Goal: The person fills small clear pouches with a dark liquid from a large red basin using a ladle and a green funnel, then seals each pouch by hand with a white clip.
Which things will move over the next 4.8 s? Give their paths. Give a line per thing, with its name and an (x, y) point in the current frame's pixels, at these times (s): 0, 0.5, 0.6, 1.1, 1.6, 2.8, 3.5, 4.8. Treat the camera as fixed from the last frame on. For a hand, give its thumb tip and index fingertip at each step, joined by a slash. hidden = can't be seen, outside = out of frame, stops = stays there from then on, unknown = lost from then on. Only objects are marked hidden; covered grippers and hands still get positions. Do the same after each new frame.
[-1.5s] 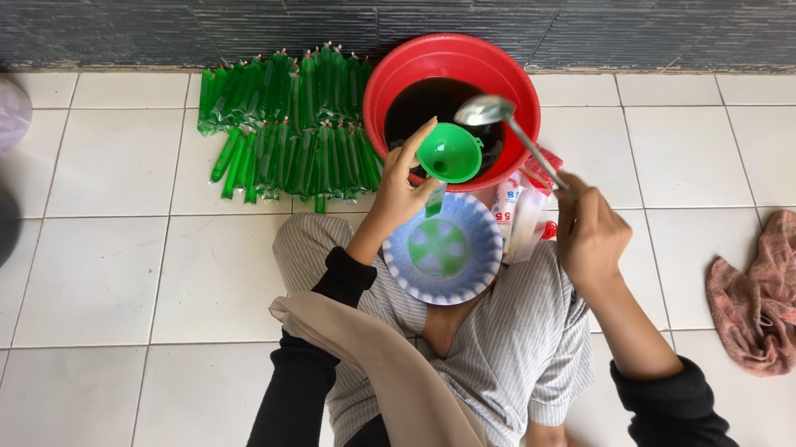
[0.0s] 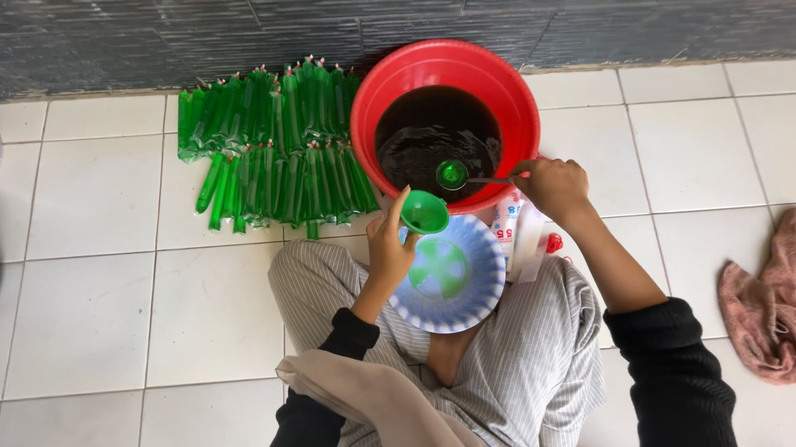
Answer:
metal ladle: (479, 180) (487, 204) (486, 210) (500, 206) (502, 195) (469, 186) (496, 171) (514, 179)
green funnel: (423, 212) (448, 209) (451, 210) (460, 204) (455, 195) (418, 173) (430, 186) (431, 198)
clear pouch of green liquid: hidden hidden hidden (436, 255) (437, 248) (411, 211) hidden (417, 250)
left hand: (415, 231)/(407, 189) (436, 228)/(427, 185) (442, 226)/(434, 185) (466, 230)/(454, 162) (461, 222)/(447, 152) (420, 189)/(402, 140) (432, 210)/(412, 158) (434, 224)/(415, 168)
right hand: (517, 179)/(517, 177) (535, 204)/(536, 198) (536, 215)/(538, 208) (564, 232)/(571, 239) (573, 232)/(573, 236) (497, 187)/(503, 188) (553, 173)/(566, 178) (575, 188)/(581, 193)

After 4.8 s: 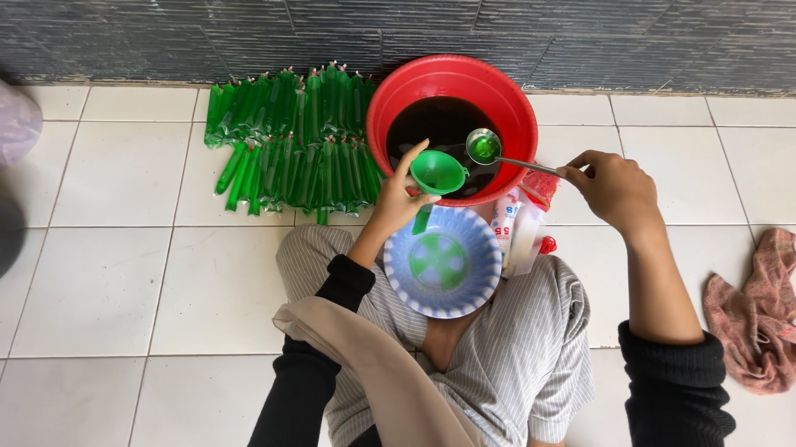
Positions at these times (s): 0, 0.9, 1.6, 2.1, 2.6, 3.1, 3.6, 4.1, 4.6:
metal ladle: (512, 161) (500, 156) (492, 166) (479, 177) (494, 134) (511, 160) (445, 271) stops
green funnel: (438, 173) (457, 148) (435, 154) (429, 164) (436, 157) (433, 151) (430, 163) (450, 167) (452, 161)
clear pouch of green liquid: (422, 220) (437, 196) (419, 198) (415, 207) (422, 200) (429, 197) (420, 211) stops
left hand: (438, 198)/(426, 143) (462, 174)/(450, 104) (440, 179)/(426, 115) (434, 188)/(420, 131) (441, 182)/(428, 121) (440, 179)/(425, 112) (432, 187)/(405, 128) (441, 186)/(435, 143) (439, 179)/(434, 142)
right hand: (566, 168)/(571, 176) (551, 195)/(560, 200) (517, 191)/(516, 185) (508, 185)/(511, 185) (556, 166)/(556, 159) (565, 200)/(563, 200) (464, 310)/(465, 296) stops

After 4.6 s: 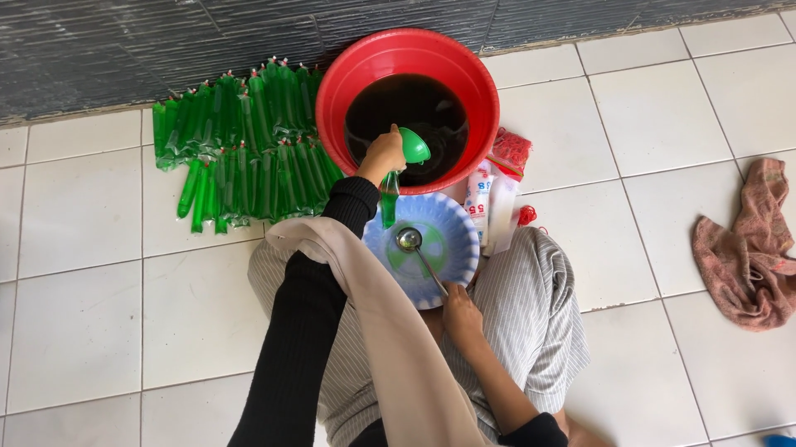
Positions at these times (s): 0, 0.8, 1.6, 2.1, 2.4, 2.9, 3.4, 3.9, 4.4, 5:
metal ladle: (423, 260) (424, 261) (433, 280) stops
green funnel: (413, 147) (403, 167) (413, 223) (437, 227) (425, 252) (417, 253) stops
clear pouch of green liquid: (388, 202) (391, 202) (388, 245) (390, 253) (385, 246) (379, 251) (370, 248) (410, 243) (469, 221) (495, 193)
left hand: (402, 168)/(392, 128) (395, 185)/(378, 143) (410, 233)/(401, 204) (399, 241)/(395, 225) (386, 231)/(388, 213) (401, 220)/(383, 178) (416, 248)/(413, 216) (438, 229)/(430, 217) (505, 209)/(488, 209) (520, 195)/(508, 199)
right hand: (444, 300)/(444, 284) (440, 298)/(448, 290) (436, 213)/(431, 217) (457, 226)/(452, 233) (439, 241)/(444, 239) (407, 230)/(405, 218) (396, 228)/(395, 226) (416, 213)/(416, 210) (548, 192)/(547, 186) (532, 223)/(532, 221)

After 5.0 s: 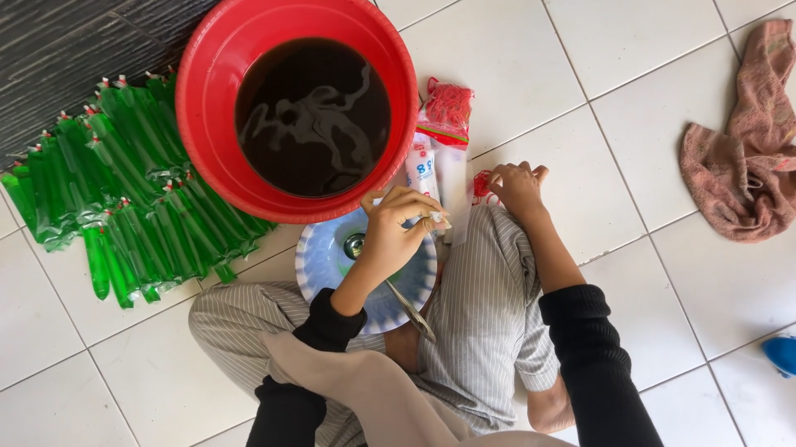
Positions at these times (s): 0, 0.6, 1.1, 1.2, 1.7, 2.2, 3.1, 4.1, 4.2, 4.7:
clear pouch of green liquid: (417, 223) (402, 246) (351, 317) (338, 338) (260, 396) (309, 446) outside (171, 378) (223, 340) (322, 327)
red rubber band: (490, 181) (493, 190) (375, 291) (353, 307) (291, 316) (282, 335) (256, 394) (230, 361) (221, 362) (257, 322)
left hand: (448, 219)/(435, 227) (432, 235)/(428, 240) (384, 303)/(373, 303) (354, 308)/(344, 310) (263, 360)/(251, 357) (341, 442)/(315, 408) outside/(280, 416) (207, 375)/(196, 359) (212, 356)/(209, 351) (268, 310)/(272, 315)
right hand: (491, 187)/(491, 184) (490, 186)/(497, 184) (386, 283)/(385, 293) (363, 300)/(358, 309) (378, 278)/(389, 290) outside (402, 386)/(376, 395) (287, 373)/(295, 361) (244, 394)/(247, 375) (267, 348)/(256, 350)

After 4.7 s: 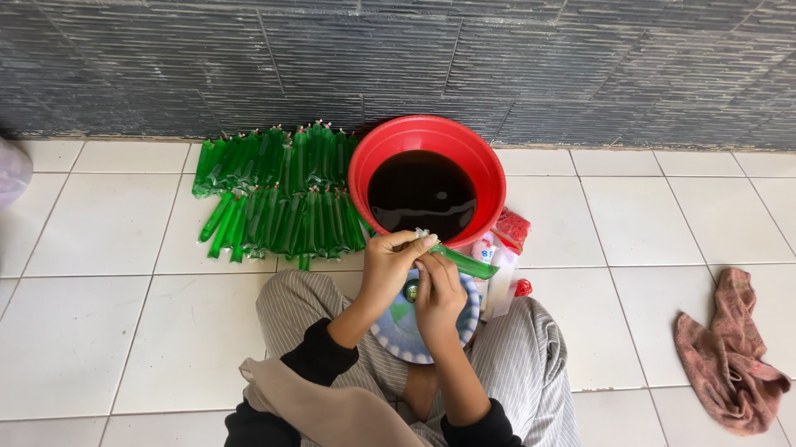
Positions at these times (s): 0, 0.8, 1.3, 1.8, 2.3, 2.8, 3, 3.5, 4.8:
clear pouch of green liquid: (463, 261) (416, 293) (398, 306) (416, 278) (421, 285) (423, 282) (425, 281) (415, 298) (411, 280)
red rubber band: (424, 242) (413, 267) (407, 281) (420, 268) hidden hidden hidden (428, 287) (417, 255)
left hand: (432, 239)/(429, 246) (416, 257)/(407, 267) (411, 264)/(406, 276) (411, 256)/(405, 265) (427, 270)/(426, 270) (426, 271)/(422, 273) (429, 268)/(424, 269) (430, 284)/(432, 279) (407, 254)/(413, 258)
right hand: (422, 260)/(417, 257) (404, 279)/(405, 287) (410, 299)/(413, 316) (451, 276)/(439, 261) (423, 281)/(422, 287) (432, 276)/(431, 274) (430, 273)/(426, 275) (426, 284)/(420, 281) (425, 273)/(443, 238)

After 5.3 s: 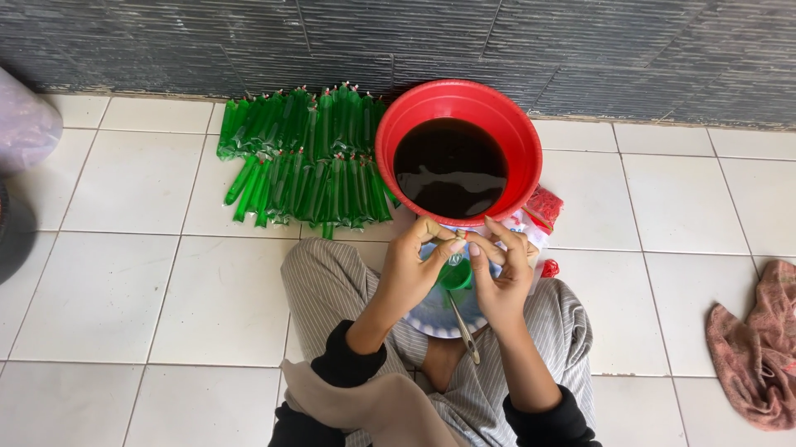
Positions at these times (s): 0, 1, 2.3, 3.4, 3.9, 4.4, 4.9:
clear pouch of green liquid: (454, 261) (429, 272) (378, 238) (322, 189) hidden hidden hidden
red rubber band: (460, 238) (450, 234) (374, 197) hidden hidden hidden hidden
left hand: (460, 241)/(454, 241) (459, 242)/(452, 221) (382, 248)/(376, 235) (321, 196)/(318, 187) (351, 221)/(353, 206) (485, 279)/(494, 264) (511, 271)/(516, 293)
right hand: (471, 246)/(485, 221) (459, 243)/(452, 241) (398, 260)/(397, 240) (325, 203)/(322, 189) (399, 235)/(398, 228) (518, 284)/(539, 264) (513, 293)/(512, 291)

